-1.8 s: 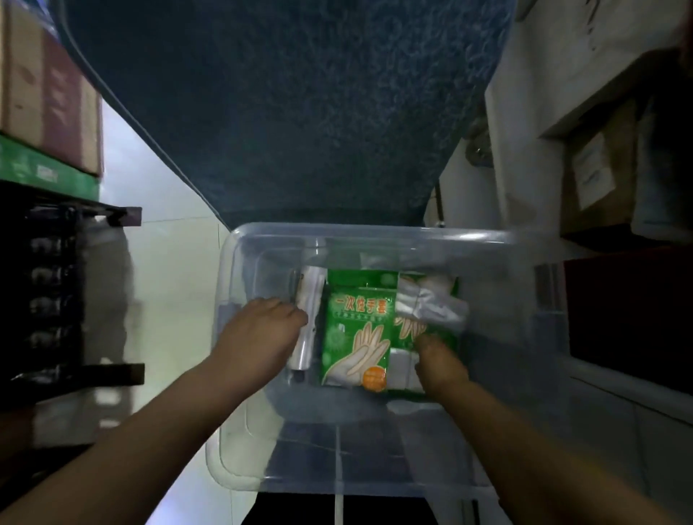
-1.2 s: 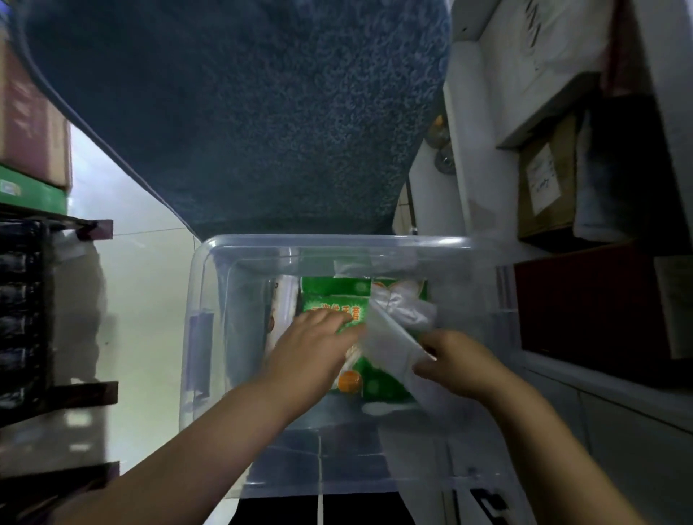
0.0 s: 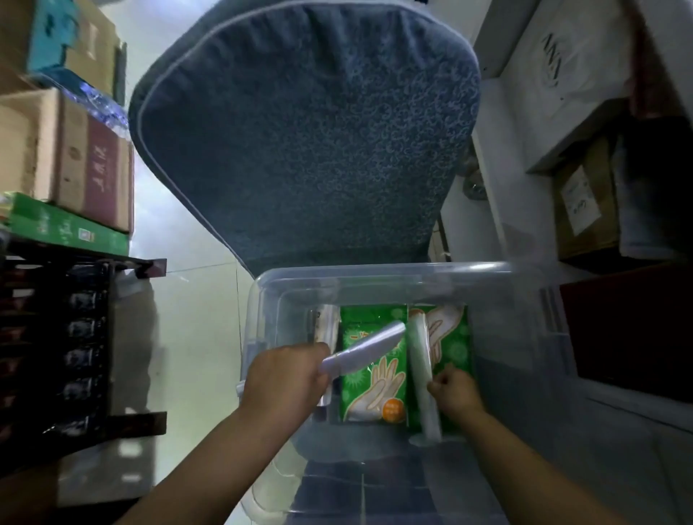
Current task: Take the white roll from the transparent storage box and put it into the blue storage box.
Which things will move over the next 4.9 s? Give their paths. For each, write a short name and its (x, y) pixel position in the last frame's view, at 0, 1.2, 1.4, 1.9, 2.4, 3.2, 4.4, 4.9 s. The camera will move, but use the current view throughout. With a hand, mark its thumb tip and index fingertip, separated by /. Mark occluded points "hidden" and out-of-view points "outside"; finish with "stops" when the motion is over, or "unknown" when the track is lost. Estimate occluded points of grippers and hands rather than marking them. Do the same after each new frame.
white roll of plastic bags: (346, 357) (363, 361) (487, 415) hidden hidden hidden hidden hidden
white roll of plastic bags: (424, 373) (445, 406) (576, 467) hidden hidden hidden hidden hidden
left hand: (328, 363)/(323, 363) (369, 350)/(369, 368) (510, 392)/(562, 436) unknown
right hand: (432, 387)/(433, 390) (453, 394)/(460, 369) (616, 460)/(621, 418) unknown

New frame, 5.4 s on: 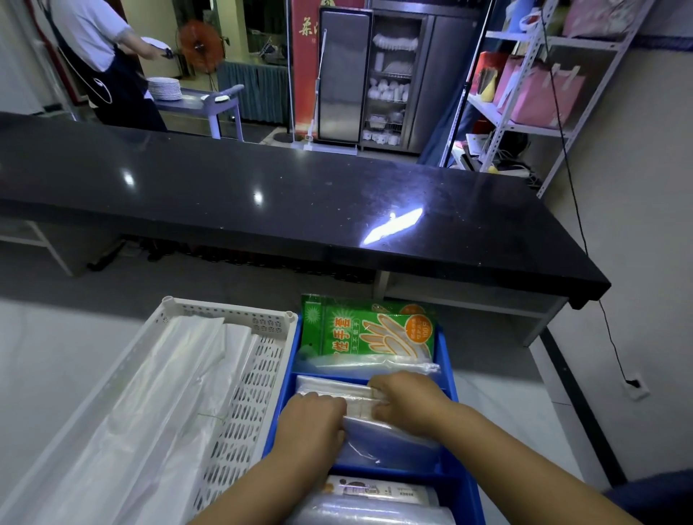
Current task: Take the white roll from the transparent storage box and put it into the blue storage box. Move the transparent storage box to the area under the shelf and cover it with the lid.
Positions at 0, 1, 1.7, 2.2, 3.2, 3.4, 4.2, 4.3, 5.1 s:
white roll of plastic bags: (352, 394) (372, 395) (368, 400) stops
white roll of plastic bags: (357, 411) (372, 413) (363, 426) stops
left hand: (337, 418)/(334, 412) (317, 404)/(334, 378) (226, 491)/(225, 484) outside outside outside outside outside unknown
right hand: (371, 406)/(369, 397) (414, 415)/(411, 386) (337, 445)/(327, 438) outside outside outside outside outside unknown

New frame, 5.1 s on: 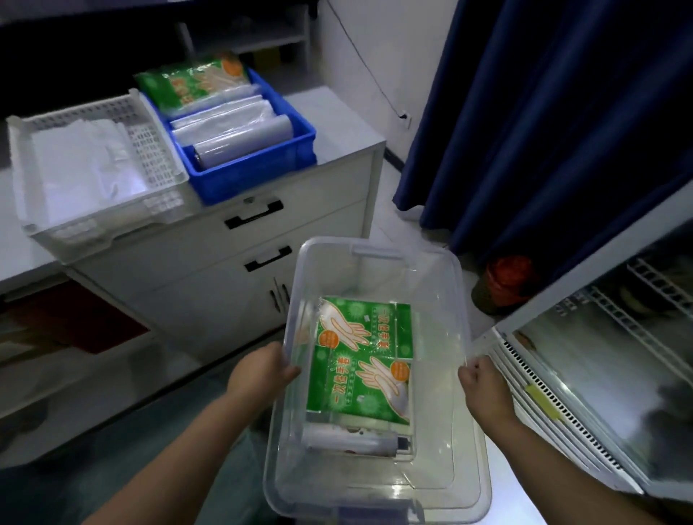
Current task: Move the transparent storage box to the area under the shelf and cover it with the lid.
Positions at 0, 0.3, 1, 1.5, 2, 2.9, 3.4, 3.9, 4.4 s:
transparent storage box: (376, 379) (423, 336) (468, 210) (451, 157) (407, 124) (337, 81) (293, 61) (250, 47) (196, 47)
left hand: (299, 364)/(281, 361) (366, 300)/(354, 301) (427, 131)/(414, 132) (425, 94)/(418, 92) (382, 69)/(377, 72) (312, 24)/(311, 23) (266, 8)/(267, 10) outside outside
right hand: (464, 370)/(465, 376) (527, 315)/(532, 324) (553, 156)/(554, 159) (518, 93)/(523, 89) (455, 56)/(458, 52) (361, 13)/(364, 12) outside outside outside

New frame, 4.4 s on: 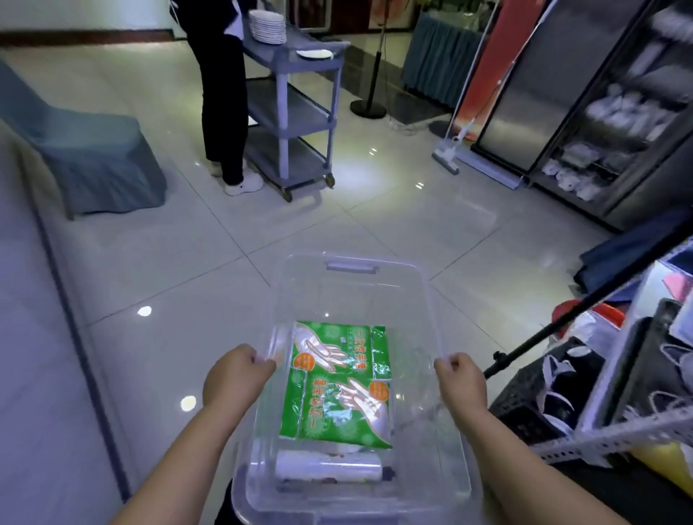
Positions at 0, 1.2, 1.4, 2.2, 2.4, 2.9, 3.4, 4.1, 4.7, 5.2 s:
transparent storage box: (353, 390) (392, 206) (416, 196) (499, 212) (508, 228) (504, 274) (495, 293) stops
transparent box lid: hidden (583, 355) (583, 355) (583, 355) (583, 355) (583, 355) (583, 355) (583, 355) (580, 353) (582, 314)
left hand: (263, 361)/(252, 370) (359, 155)/(352, 153) (386, 145)/(379, 143) (486, 167)/(481, 163) (498, 185)/(493, 184) (494, 239)/(493, 236) (484, 261)/(480, 259) (530, 257)/(534, 259) (538, 259)/(542, 264) (558, 253)/(562, 259)
right hand: (441, 363)/(442, 373) (444, 189)/(444, 191) (465, 180)/(464, 184) (544, 203)/(544, 204) (556, 222)/(558, 223) (541, 277)/(543, 279) (530, 298)/(534, 301) (560, 298)/(563, 297) (610, 323)/(597, 330) (573, 278)/(575, 279)

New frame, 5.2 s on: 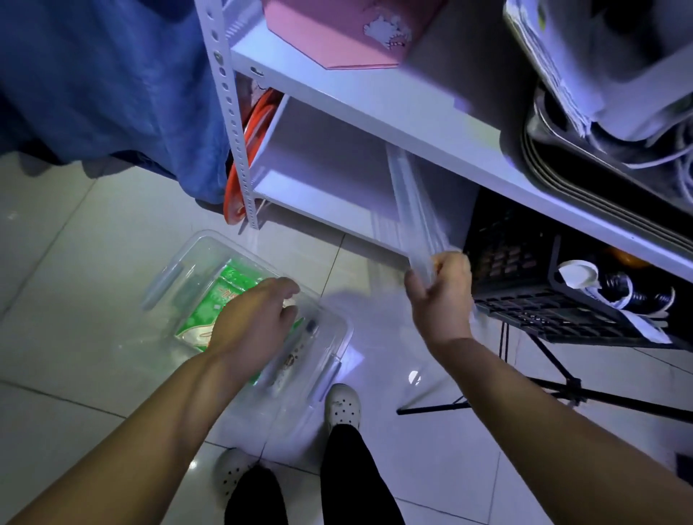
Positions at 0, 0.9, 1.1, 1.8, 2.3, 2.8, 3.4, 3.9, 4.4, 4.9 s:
transparent storage box: (247, 330) (247, 330) (247, 330) (248, 324) (267, 311) (269, 312) (280, 318) (280, 319) (285, 341) (331, 337)
transparent box lid: (424, 233) (236, 334) (227, 335) (247, 318) (267, 307) (268, 306) (283, 314) (282, 315) (286, 337) (333, 333)
left hand: (290, 302)/(296, 284) (170, 441)/(199, 423) (177, 449)/(205, 432) (220, 422)/(231, 410) (232, 373)/(236, 347) (234, 370)/(237, 343) (198, 320)/(178, 293) (183, 300)/(159, 304) (174, 323)/(165, 330) (213, 257)/(203, 255)
right hand: (412, 273)/(428, 272) (280, 452)/(297, 418) (330, 411)/(339, 409) (320, 376)/(323, 384) (349, 342)/(352, 341) (343, 336)/(353, 341) (349, 329)/(363, 326) (351, 329)/(363, 325) (362, 340)/(367, 341) (437, 378)/(443, 382)

